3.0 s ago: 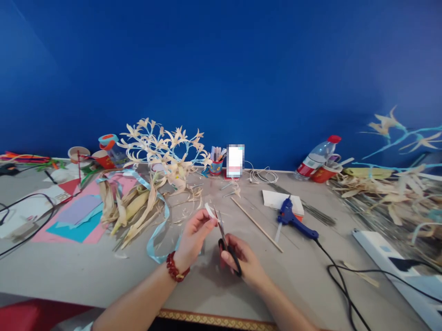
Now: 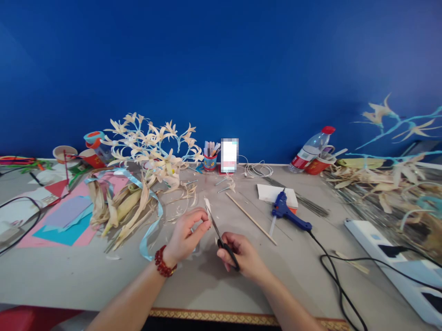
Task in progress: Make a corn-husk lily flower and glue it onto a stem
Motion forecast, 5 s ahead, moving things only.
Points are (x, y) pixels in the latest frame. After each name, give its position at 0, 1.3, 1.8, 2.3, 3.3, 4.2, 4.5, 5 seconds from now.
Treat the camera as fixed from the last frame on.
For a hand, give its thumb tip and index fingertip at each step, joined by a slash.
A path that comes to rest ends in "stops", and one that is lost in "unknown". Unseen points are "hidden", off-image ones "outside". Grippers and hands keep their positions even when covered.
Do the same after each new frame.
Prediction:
black-handled scissors: (220, 239) (225, 237) (234, 219) (239, 217) (221, 235) stops
small corn-husk petal: (208, 208) (207, 220) (221, 236) (217, 222) (203, 214) stops
left hand: (210, 221)/(208, 231) (208, 221)/(205, 233) (219, 237)/(217, 241) (218, 225)/(217, 227) (206, 217)/(203, 219) stops
right hand: (217, 251)/(227, 253) (220, 245)/(233, 251) (222, 236)/(229, 224) (222, 227)/(227, 220) (216, 249)/(230, 243) (217, 249)/(231, 244) stops

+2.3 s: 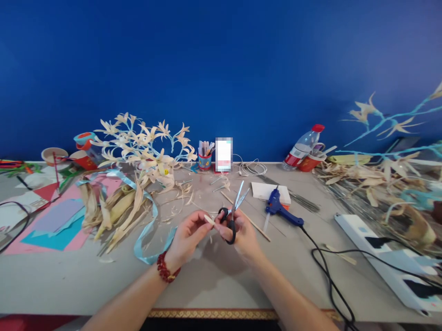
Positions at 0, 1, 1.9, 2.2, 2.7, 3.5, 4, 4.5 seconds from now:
black-handled scissors: (232, 215) (210, 231) (210, 231) (210, 230) (210, 230) (222, 224) (220, 234) (221, 242)
small corn-husk petal: (211, 221) (197, 213) (196, 213) (196, 213) (197, 213) (197, 215) (205, 219) (210, 222)
left hand: (211, 223)/(211, 225) (200, 216)/(196, 218) (198, 216)/(196, 218) (198, 216)/(195, 217) (198, 216)/(195, 218) (198, 216)/(197, 220) (207, 220)/(206, 223) (212, 225)/(212, 224)
right hand: (215, 226)/(221, 219) (210, 247)/(224, 241) (210, 247)/(225, 241) (211, 247)/(225, 241) (211, 244)/(227, 244) (219, 236)/(234, 236) (232, 244)/(232, 235) (214, 226)/(217, 232)

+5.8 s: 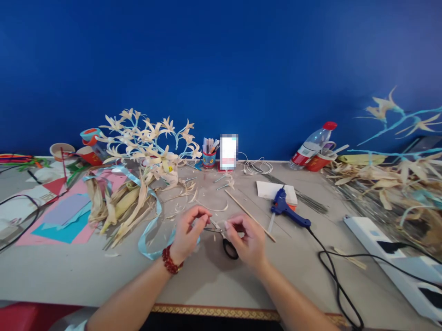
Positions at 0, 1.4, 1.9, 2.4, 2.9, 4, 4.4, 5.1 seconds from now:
left hand: (206, 217)/(210, 220) (213, 226)/(216, 230) (212, 230)/(214, 237) stops
right hand: (226, 224)/(227, 228) (221, 228)/(220, 228) (223, 225)/(221, 228) (220, 228)/(218, 230) (221, 228)/(218, 225) (221, 226)/(219, 228) (223, 226)/(221, 223) (223, 226)/(221, 228)

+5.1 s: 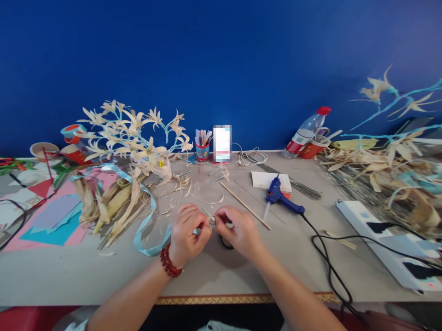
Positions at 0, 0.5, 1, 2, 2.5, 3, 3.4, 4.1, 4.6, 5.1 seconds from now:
small corn-husk petal: (211, 220) (211, 218) (213, 223) (217, 227) (210, 206) (213, 191) stops
left hand: (206, 221)/(208, 229) (204, 219)/(214, 214) (211, 220)/(210, 224) (211, 222)/(209, 227) (203, 210)/(204, 212) (212, 192)/(215, 193) (212, 192)/(216, 188) (218, 205)/(221, 205) (207, 207)/(210, 205) (211, 209)/(210, 210)
right hand: (219, 218)/(217, 220) (219, 215)/(219, 222) (216, 224)/(218, 226) (222, 223)/(222, 223) (257, 195)/(259, 203) (260, 193)/(262, 202) (264, 191)/(265, 198) (233, 204)/(226, 200) (221, 208)/(219, 210) (219, 216)/(223, 216)

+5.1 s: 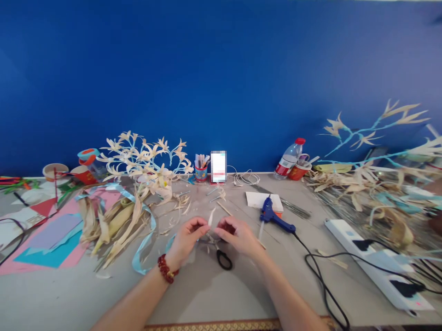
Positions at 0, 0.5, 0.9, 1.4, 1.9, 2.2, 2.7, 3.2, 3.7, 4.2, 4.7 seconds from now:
black-handled scissors: (219, 250) (221, 245) (223, 232) (223, 233) (211, 237) (211, 237) (211, 238) (210, 239) (208, 239) (208, 238) (221, 222)
curved corn-husk strip: (211, 218) (193, 209) (190, 209) (190, 209) (197, 209) (196, 209) (194, 212) (195, 217) (194, 217) (194, 216) (198, 222)
left hand: (209, 226)/(208, 227) (194, 217)/(193, 218) (191, 217)/(192, 220) (191, 218)/(193, 223) (197, 223)/(198, 228) (198, 224)/(198, 228) (196, 224)/(196, 230) (195, 221)/(195, 225) (195, 221)/(196, 228) (195, 221)/(196, 228) (198, 223)/(200, 229)
right hand: (216, 233)/(220, 234) (235, 251)/(232, 245) (229, 238)/(229, 233) (222, 238)/(228, 239) (212, 243)/(217, 244) (209, 243)/(217, 244) (208, 242)/(218, 245) (207, 245)/(214, 244) (202, 247)/(212, 245) (203, 245)/(213, 246) (211, 230)/(220, 229)

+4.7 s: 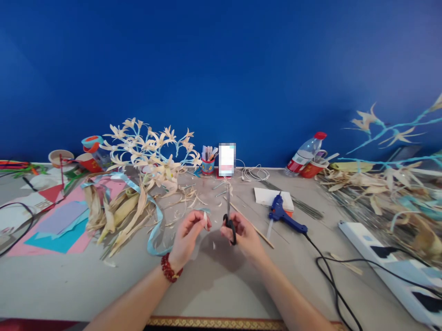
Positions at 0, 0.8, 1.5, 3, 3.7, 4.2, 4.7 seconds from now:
black-handled scissors: (229, 219) (238, 219) (217, 230) (216, 235) (221, 237) (221, 236) (224, 229)
curved corn-husk strip: (205, 219) (216, 226) (201, 213) (198, 212) (202, 215) (203, 215) (205, 219)
left hand: (205, 219)/(207, 226) (211, 224)/(214, 221) (204, 216)/(204, 219) (200, 213)/(199, 217) (207, 221)/(204, 223) (207, 221)/(204, 224) (209, 223)/(206, 226)
right hand: (219, 228)/(228, 226) (225, 230)/(232, 222) (215, 236)/(219, 235) (211, 243)/(222, 241) (217, 245)/(227, 243) (218, 246)/(229, 242) (221, 236)/(230, 237)

